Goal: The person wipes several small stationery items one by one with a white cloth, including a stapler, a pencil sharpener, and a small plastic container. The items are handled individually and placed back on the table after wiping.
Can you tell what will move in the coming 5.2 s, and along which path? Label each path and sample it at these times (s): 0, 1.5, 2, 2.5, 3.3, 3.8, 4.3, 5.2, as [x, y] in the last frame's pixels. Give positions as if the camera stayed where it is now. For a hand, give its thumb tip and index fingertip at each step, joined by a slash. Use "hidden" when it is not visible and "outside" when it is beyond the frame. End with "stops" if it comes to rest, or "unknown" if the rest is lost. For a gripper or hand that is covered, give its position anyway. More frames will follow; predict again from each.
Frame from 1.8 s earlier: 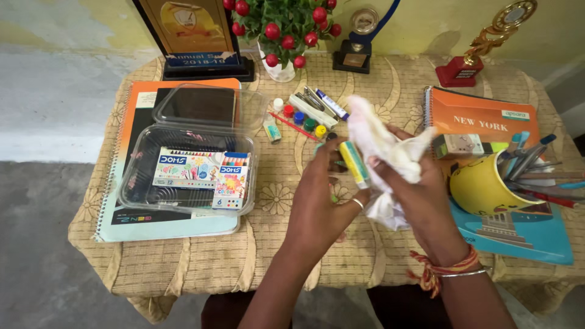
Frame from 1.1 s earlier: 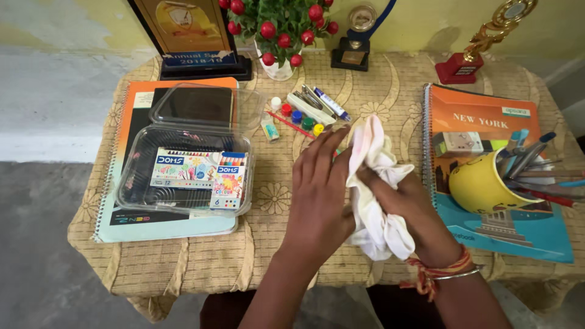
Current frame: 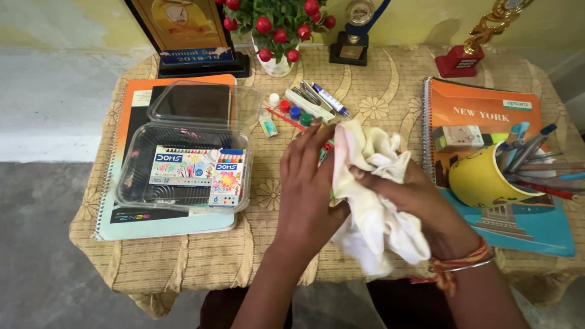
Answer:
white cloth: [375, 196] [377, 172] [382, 185] [371, 193] [370, 190] [367, 192] [375, 193] [365, 175]
left hand: [345, 200]/[340, 136] [366, 201]/[349, 140] [363, 209]/[358, 146] [354, 214]/[353, 146] [351, 209]/[346, 140] [352, 201]/[343, 145] [345, 202]/[344, 142] [348, 197]/[340, 160]
right hand: [363, 179]/[359, 156] [369, 158]/[352, 167] [373, 153]/[361, 161] [363, 157]/[352, 165] [365, 151]/[353, 153] [365, 143]/[349, 159] [367, 149]/[350, 157] [369, 144]/[363, 141]

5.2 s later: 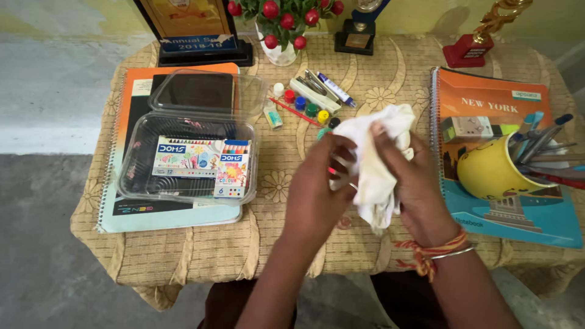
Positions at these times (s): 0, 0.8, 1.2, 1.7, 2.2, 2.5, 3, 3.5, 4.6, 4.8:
white cloth: [375, 164] [372, 173] [392, 171] [371, 188] [347, 184] [314, 177] [220, 179] [204, 186] [205, 207] [201, 214]
teal and yellow eraser pack: hidden [361, 130] [390, 147] [340, 141] [292, 134] [264, 131] [168, 148] [171, 171] [169, 191] [161, 191]
left hand: [358, 186]/[350, 149] [352, 160]/[335, 128] [385, 181]/[384, 132] [355, 158]/[349, 147] [328, 144]/[323, 150] [242, 122]/[244, 130] [131, 147]/[137, 155] [96, 160]/[101, 149] [86, 151]/[118, 150] [85, 150]/[117, 151]
right hand: [380, 133]/[373, 130] [368, 153]/[365, 126] [406, 135]/[385, 126] [381, 133]/[361, 146] [342, 148]/[336, 153] [310, 152]/[320, 107] [187, 180]/[216, 127] [188, 182]/[184, 160] [181, 195]/[193, 179] [170, 198]/[182, 186]

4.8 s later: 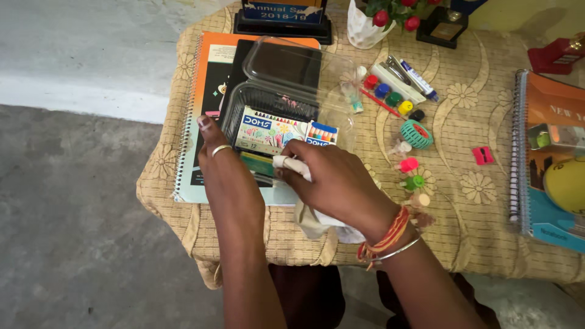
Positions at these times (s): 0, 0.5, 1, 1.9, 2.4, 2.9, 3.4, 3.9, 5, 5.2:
white cloth: [306, 194] [304, 192] [328, 205] [385, 190] [428, 154] [489, 167] [537, 126] [493, 130] [473, 152] [485, 146]
teal and yellow eraser pack: [355, 101] [355, 101] [355, 101] [355, 101] [384, 103] [464, 117] [453, 111] [446, 107] hidden hidden
left hand: [209, 113]/[217, 117] [220, 120]/[212, 128] [293, 110]/[242, 97] [376, 131]/[356, 87] [396, 119]/[390, 82] [450, 161]/[470, 120] [453, 150]/[461, 109] [442, 140]/[446, 110] [475, 155]/[455, 109] [467, 162]/[457, 107]
right hand: [276, 174]/[284, 163] [272, 173]/[281, 158] [314, 162]/[326, 143] [351, 135]/[353, 108] [419, 103]/[429, 89] [481, 129]/[472, 115] outside/[583, 84] [537, 115]/[502, 91] [499, 121]/[477, 100] [503, 124]/[482, 106]

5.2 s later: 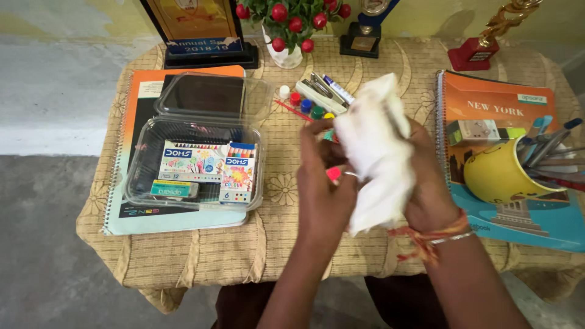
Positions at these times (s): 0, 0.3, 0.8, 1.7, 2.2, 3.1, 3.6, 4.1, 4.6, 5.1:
white cloth: [377, 154] [429, 130] [342, 111] [359, 119] [354, 119] [320, 128] [323, 123] [325, 119] [341, 124] [349, 125]
teal and yellow eraser pack: hidden [345, 118] [350, 120] [373, 137] [366, 135] [352, 130] [345, 127] [342, 134] [341, 130] [349, 122]
left hand: [349, 171]/[329, 123] [345, 146]/[325, 109] [353, 154]/[312, 105] [367, 165]/[320, 108] [361, 160]/[313, 111] [338, 164]/[325, 107] [341, 160]/[341, 133] [342, 154]/[331, 133] [334, 148]/[331, 134] [336, 149]/[339, 137]
right hand: [385, 132]/[370, 117] [474, 116]/[450, 98] [377, 112]/[354, 105] [382, 100]/[359, 110] [372, 100]/[359, 104] [351, 105]/[342, 117] [358, 101]/[348, 104] [351, 103]/[344, 100] [353, 96]/[342, 102] [368, 96]/[353, 100]

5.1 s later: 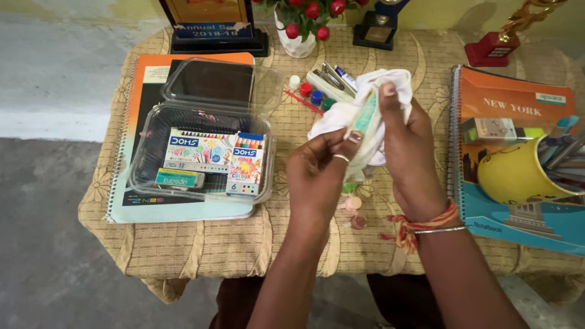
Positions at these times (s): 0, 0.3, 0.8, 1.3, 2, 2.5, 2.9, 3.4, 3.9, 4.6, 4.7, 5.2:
white cloth: [364, 119] [370, 139] [383, 146] [377, 134] [384, 131] [382, 131] [390, 122] [398, 147] [397, 155] [384, 150] [366, 163] [367, 154]
teal and yellow eraser pack: [365, 115] hidden hidden hidden [383, 137] [385, 136] [389, 136] [374, 127] [374, 131] [345, 140] stops
left hand: [350, 143]/[353, 131] [332, 143]/[355, 142] [343, 141]/[363, 141] [348, 126]/[371, 159] [364, 134]/[381, 168] [368, 142]/[393, 148] [378, 130]/[411, 165] [371, 149]/[361, 122] [374, 153]/[365, 122] [356, 148]/[339, 120] [349, 161]/[343, 127] [358, 156]/[342, 120]
right hand: [386, 88]/[369, 93] [355, 140]/[361, 100] [371, 139]/[369, 121] [376, 138]/[372, 112] [387, 99]/[372, 117] [394, 100]/[384, 123] [395, 111]/[380, 112] [403, 115]/[386, 116] [406, 118]/[390, 115] [396, 149]/[386, 126] [374, 169]/[365, 140] [384, 153]/[373, 133]

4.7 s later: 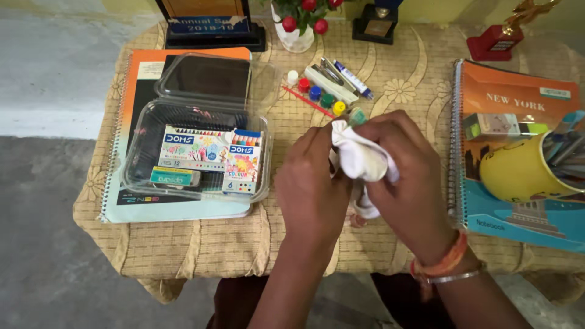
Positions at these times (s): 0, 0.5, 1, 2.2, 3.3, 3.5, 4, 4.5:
white cloth: [364, 163] [366, 153] [400, 135] [397, 135] [367, 143] [370, 138] [385, 128] [463, 147]
teal and yellow eraser pack: [342, 140] [341, 143] [342, 131] [361, 138] [345, 151] [361, 155] [392, 152] [426, 150]
left hand: [347, 161]/[340, 125] [355, 155]/[339, 118] [354, 146]/[335, 117] [368, 150]/[356, 127] [360, 158]/[349, 139] [375, 160]/[372, 145] [388, 145]/[387, 143] [428, 139]/[417, 139]
right hand: [372, 169]/[364, 138] [383, 152]/[371, 131] [420, 113]/[427, 98] [418, 116]/[413, 102] [377, 130]/[370, 116] [377, 117]/[369, 119] [404, 116]/[401, 122] [536, 92]/[500, 95]

